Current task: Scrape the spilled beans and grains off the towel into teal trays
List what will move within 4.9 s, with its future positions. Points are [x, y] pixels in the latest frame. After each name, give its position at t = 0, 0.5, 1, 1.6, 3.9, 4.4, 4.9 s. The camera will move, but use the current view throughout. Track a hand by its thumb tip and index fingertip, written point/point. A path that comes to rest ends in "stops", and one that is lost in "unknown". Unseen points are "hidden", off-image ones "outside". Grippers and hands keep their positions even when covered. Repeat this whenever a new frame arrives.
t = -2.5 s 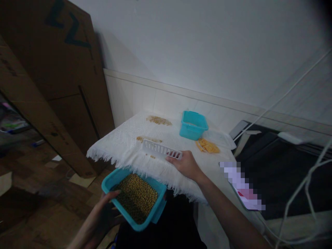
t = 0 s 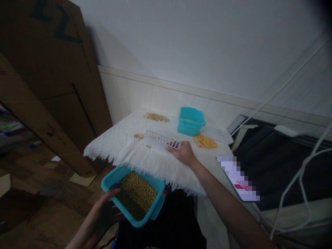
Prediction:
white slotted plastic scraper: [162, 142] [159, 146] [167, 140] [175, 135] [172, 139] [169, 142] [167, 143]

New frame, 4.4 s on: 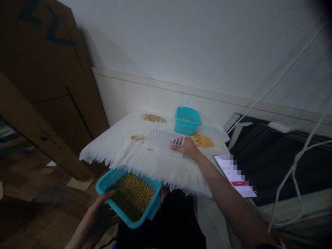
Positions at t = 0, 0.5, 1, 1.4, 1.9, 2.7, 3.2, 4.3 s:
white slotted plastic scraper: [166, 142] [164, 144] [161, 147] [160, 155] [154, 155] [164, 135] stops
right hand: [168, 148]/[170, 144] [166, 151]/[168, 146] [163, 153]/[167, 152] [163, 161]/[166, 163] [158, 160]/[160, 161] [166, 140]/[168, 137] [164, 142]/[166, 139] [167, 142]/[169, 139]

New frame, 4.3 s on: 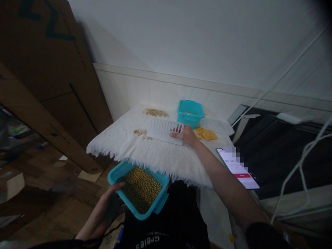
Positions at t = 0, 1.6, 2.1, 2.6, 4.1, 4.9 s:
white slotted plastic scraper: [165, 131] [162, 134] [159, 136] [156, 138] [162, 133] [149, 142]
right hand: [169, 136]/[171, 133] [164, 140]/[165, 136] [161, 142]/[163, 138] [158, 145]/[159, 141] [164, 138]/[166, 134] [152, 149]/[158, 155]

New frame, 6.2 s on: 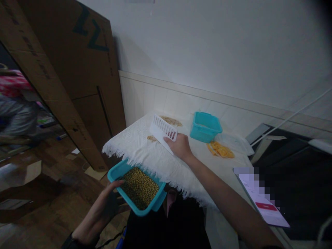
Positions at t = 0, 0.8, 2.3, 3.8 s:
teal tray of beans: [137, 186] [133, 184] [127, 180] [128, 180]
white slotted plastic scraper: [163, 132] [156, 133] [150, 140] [157, 138]
loose yellow beans: [153, 138] [153, 138] [141, 144] hidden
left hand: [126, 179]/[125, 179] [123, 179]/[122, 179] [116, 175]/[114, 176] [117, 178]/[116, 177]
right hand: [163, 138]/[164, 141] [158, 141]/[158, 142] [154, 145]/[158, 149] [158, 142]/[159, 141]

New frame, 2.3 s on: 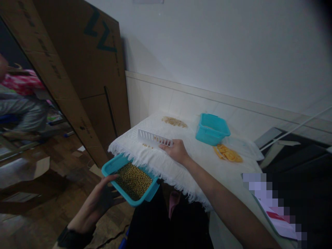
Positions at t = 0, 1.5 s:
white slotted plastic scraper: [156, 140] [163, 139]
right hand: [159, 146]/[163, 150] [163, 143]/[164, 142]

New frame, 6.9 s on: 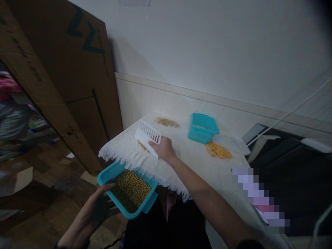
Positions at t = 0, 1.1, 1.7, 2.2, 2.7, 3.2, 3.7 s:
white slotted plastic scraper: [148, 138] [164, 131] [162, 136] [161, 136] [159, 138] [155, 141] [150, 140]
right hand: [149, 143]/[150, 143] [165, 135]/[166, 134] [164, 142]/[165, 142] [164, 142]/[165, 144] [162, 144]/[162, 144] [156, 147]/[156, 149] [152, 148]/[152, 150]

